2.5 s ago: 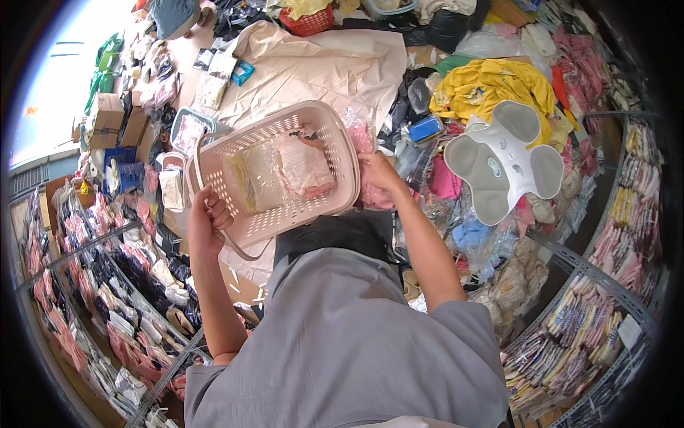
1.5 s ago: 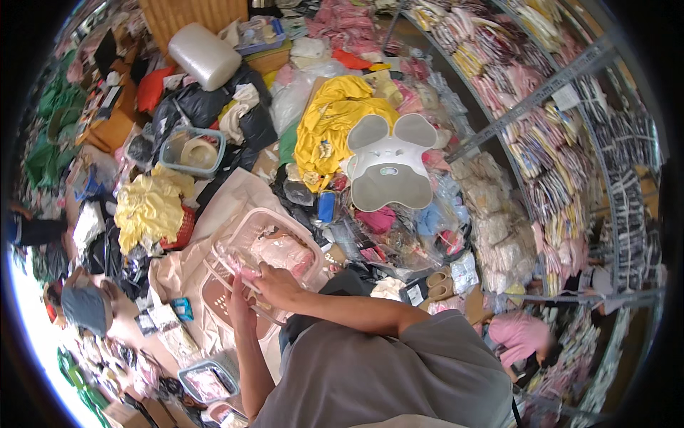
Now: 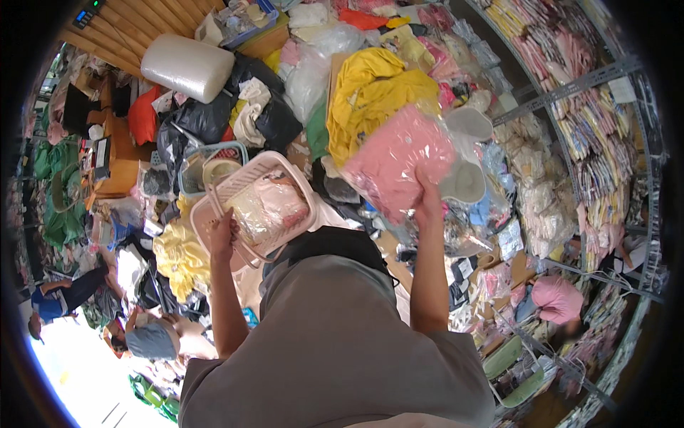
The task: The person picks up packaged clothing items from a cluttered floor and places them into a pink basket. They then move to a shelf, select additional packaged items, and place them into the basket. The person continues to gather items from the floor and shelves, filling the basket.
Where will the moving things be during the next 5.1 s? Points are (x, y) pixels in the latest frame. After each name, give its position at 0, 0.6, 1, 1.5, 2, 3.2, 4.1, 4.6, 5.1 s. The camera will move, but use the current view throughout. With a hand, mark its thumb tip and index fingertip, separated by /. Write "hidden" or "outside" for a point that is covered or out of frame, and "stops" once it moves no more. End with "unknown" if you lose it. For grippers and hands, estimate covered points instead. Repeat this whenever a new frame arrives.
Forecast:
pink plastic basket: (254, 209) (200, 128) (223, 49) outside outside outside outside outside outside
bagged plain pink garment: (399, 163) (367, 209) (345, 151) (382, 57) (381, 65) outside outside outside outside
bagged pink striped cartoon garment: (280, 202) (220, 129) (245, 52) outside outside outside outside outside outside
bagged cream cartoon garment: (250, 214) (253, 79) (267, 6) outside outside hidden hidden hidden hidden
left hand: (231, 210)/(233, 222) (197, 122)/(196, 130) (211, 44)/(211, 54) outside outside outside outside outside outside
right hand: (419, 169)/(414, 163) (363, 209)/(370, 215) (340, 155)/(346, 164) (381, 57)/(390, 60) (384, 59)/(391, 69) outside outside outside outside

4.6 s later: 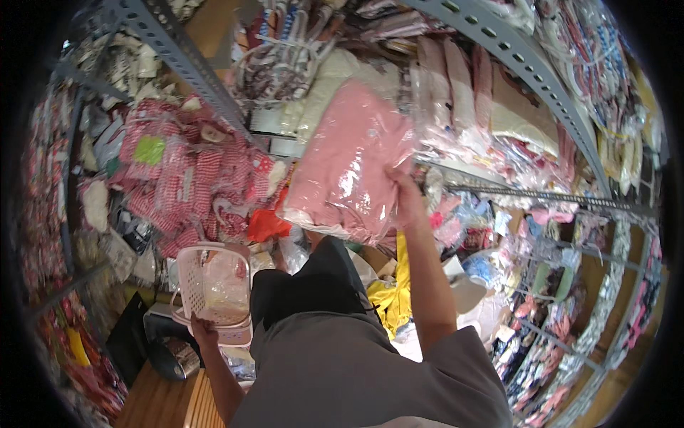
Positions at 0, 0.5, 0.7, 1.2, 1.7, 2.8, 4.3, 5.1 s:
pink plastic basket: (215, 292) (214, 286) (191, 281) (272, 218) (280, 229) (253, 231) (227, 256) (254, 234)
bagged plain pink garment: (351, 163) (348, 235) (282, 250) (289, 238) (279, 231) (249, 227) (275, 244) (485, 180)
bagged pink striped cartoon garment: (227, 282) (228, 278) hidden hidden hidden hidden hidden (281, 228)
bagged plain cream garment: (524, 116) (524, 116) (524, 116) (524, 116) (524, 123) (547, 135) stops
left hand: (190, 311)/(197, 323) (187, 282)/(196, 288) (186, 264)/(202, 264) (229, 229)/(240, 221) (232, 226)/(245, 217) (210, 235)/(220, 222) (225, 243)/(237, 230) (215, 231)/(229, 223)
right hand: (389, 171)/(380, 164) (354, 241)/(352, 227) (290, 239)/(280, 232) (287, 230)/(295, 223) (526, 114)/(524, 121) (556, 148)/(558, 154) (323, 215)/(314, 209) (490, 190)/(476, 173)

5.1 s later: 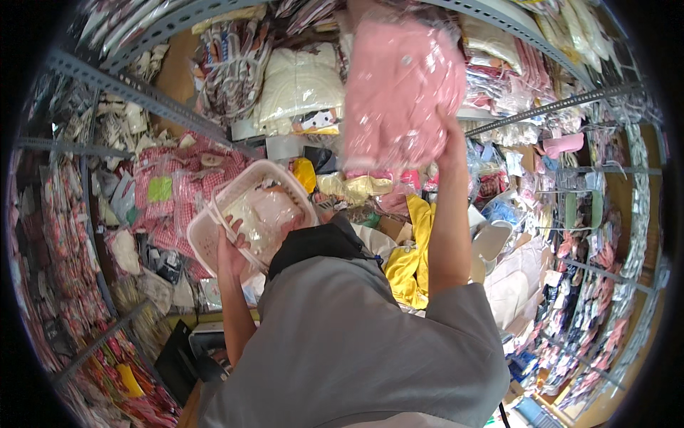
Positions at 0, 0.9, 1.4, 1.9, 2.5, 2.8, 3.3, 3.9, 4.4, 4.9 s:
pink plastic basket: (253, 219) (248, 223) (239, 212) (222, 219) (206, 239) (201, 242) (214, 232) (217, 246) (209, 233) (187, 243)
bagged plain pink garment: (402, 91) (403, 40) (380, 52) stops
bagged pink striped cartoon garment: (275, 209) (268, 212) (261, 199) (257, 185) (248, 189) (239, 199) (238, 168) (198, 226) (209, 214) (234, 212)
bagged cream cartoon garment: (252, 221) (248, 226) (242, 213) (220, 215) (226, 219) (228, 222) (233, 225) hidden hidden hidden
left hand: (218, 224)/(231, 216) (210, 226)/(224, 221) (198, 206)/(225, 200) (179, 217)/(213, 204) (223, 214)/(220, 202) (219, 215)/(212, 205) (177, 215)/(200, 198) (170, 223)/(196, 199) (169, 221)/(195, 195) (183, 221)/(192, 200)
right hand: (434, 106)/(421, 100) (388, 38)/(405, 18) (304, 175)/(304, 169) (264, 202)/(279, 184) (280, 180)/(265, 182) (269, 191)/(263, 183) (258, 207)/(257, 174) (234, 215)/(241, 186) (260, 201)/(256, 188) (281, 180)/(274, 173)

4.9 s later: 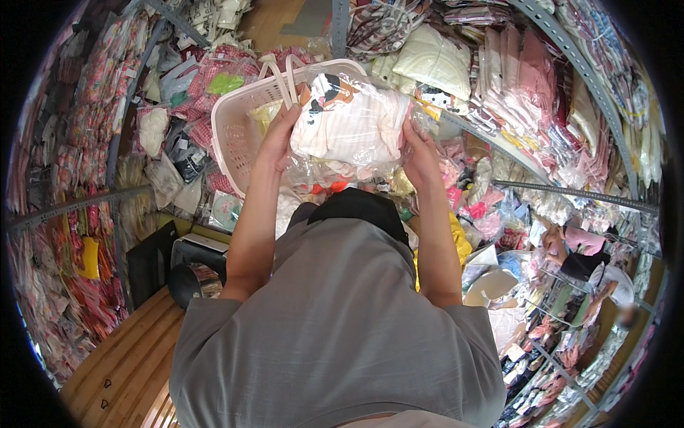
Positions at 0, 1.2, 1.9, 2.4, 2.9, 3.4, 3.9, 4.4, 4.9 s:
pink plastic basket: (276, 128) (296, 148) (301, 149) (303, 143) (288, 136) (306, 134) (325, 132) (342, 134) (358, 130)
bagged pink striped cartoon garment: (347, 124) (353, 122) (347, 130) (348, 127) (362, 114) (462, 154) (319, 141) (319, 137) (331, 128)
bagged cream cartoon garment: hidden hidden hidden hidden hidden (324, 137) (351, 139) (333, 129) (355, 137)
left hand: (295, 102)/(304, 91) (301, 103)/(319, 104) (300, 106)/(322, 107) (300, 107)/(321, 107) (310, 114)/(322, 110) (253, 83)/(309, 93) (270, 73)/(330, 93) (280, 95)/(327, 118) (297, 84)/(335, 106)
right hand: (408, 122)/(400, 114) (403, 127)/(432, 96) (389, 131)/(394, 126) (384, 117)/(397, 107) (411, 126)/(398, 113) (493, 173)/(486, 158) (314, 160)/(331, 151) (352, 136)/(368, 113) (356, 152)/(361, 132)

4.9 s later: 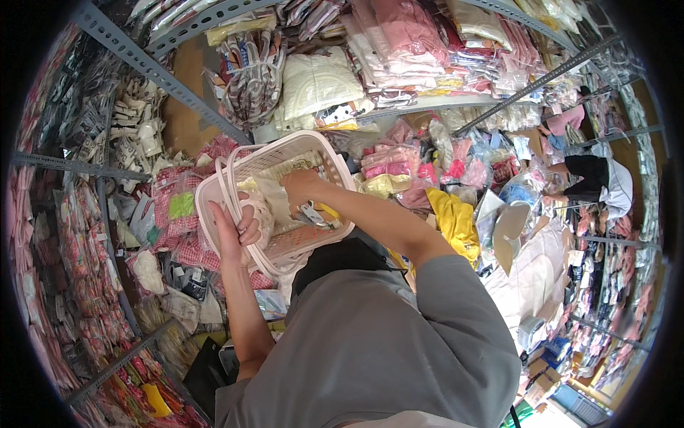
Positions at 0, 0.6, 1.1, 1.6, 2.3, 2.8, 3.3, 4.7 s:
pink plastic basket: (276, 201) (282, 183) (282, 175) (278, 179) (281, 181) (275, 187) (255, 211) (285, 188)
bagged pink striped cartoon garment: (254, 214) (261, 199) (268, 192) (272, 196) (271, 196) (261, 208) hidden hidden
bagged cream cartoon garment: (291, 198) (409, 45) (410, 23) stops
bagged yellow striped Hello Kitty garment: (276, 189) (296, 173) (295, 166) (293, 171) (290, 192) (275, 168) (314, 156) (253, 229)
left hand: (208, 200)/(247, 195) (203, 190)/(246, 179) (200, 192)/(245, 175) (201, 189)/(253, 170) (209, 196)/(260, 181) (201, 210)/(237, 194) (235, 190)/(251, 181) (226, 240)/(235, 230)
right hand: (300, 208)/(295, 188) (442, 49)/(437, 48) (405, 45)/(422, 25) (301, 163)/(299, 161) (296, 177)/(291, 164) (308, 167)/(293, 154) (341, 134)/(329, 126) (328, 120)/(315, 103)

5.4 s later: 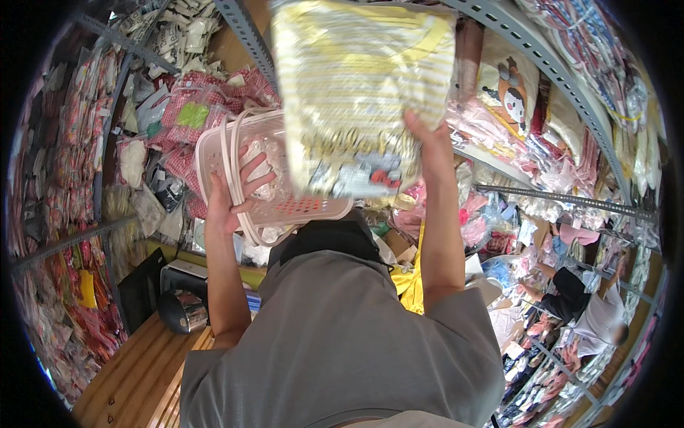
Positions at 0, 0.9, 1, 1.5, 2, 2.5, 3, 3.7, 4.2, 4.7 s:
pink plastic basket: (273, 173) (267, 182) (267, 181) (267, 181) (259, 185) (255, 191) (262, 218) (255, 186) (267, 207) (268, 198)
bagged pink striped cartoon garment: (263, 168) (255, 191) (255, 189) (256, 188) (247, 195) (241, 197) hidden hidden (363, 224) (391, 257)
bagged yellow striped Hello Kitty garment: (361, 98) (384, 49) (384, 45) (385, 75) (383, 75) (376, 131) (296, 178) (344, 223) (287, 158) (278, 166)
left hand: (206, 169)/(244, 148) (185, 187)/(218, 165) (185, 186)/(218, 164) (184, 190)/(218, 167) (184, 188)/(216, 167) (199, 177)/(230, 165) (238, 161)/(269, 159) (305, 212)/(324, 207) (233, 157)/(248, 141) (240, 162)/(260, 156)
right hand: (399, 115)/(405, 98) (439, 40)/(432, 40) (448, 32)/(446, 29) (418, 82)/(428, 84) (408, 94)/(410, 95) (405, 134)/(402, 125) (352, 189)/(349, 172) (329, 192)/(343, 183) (367, 232)/(367, 215) (406, 274)/(402, 254)

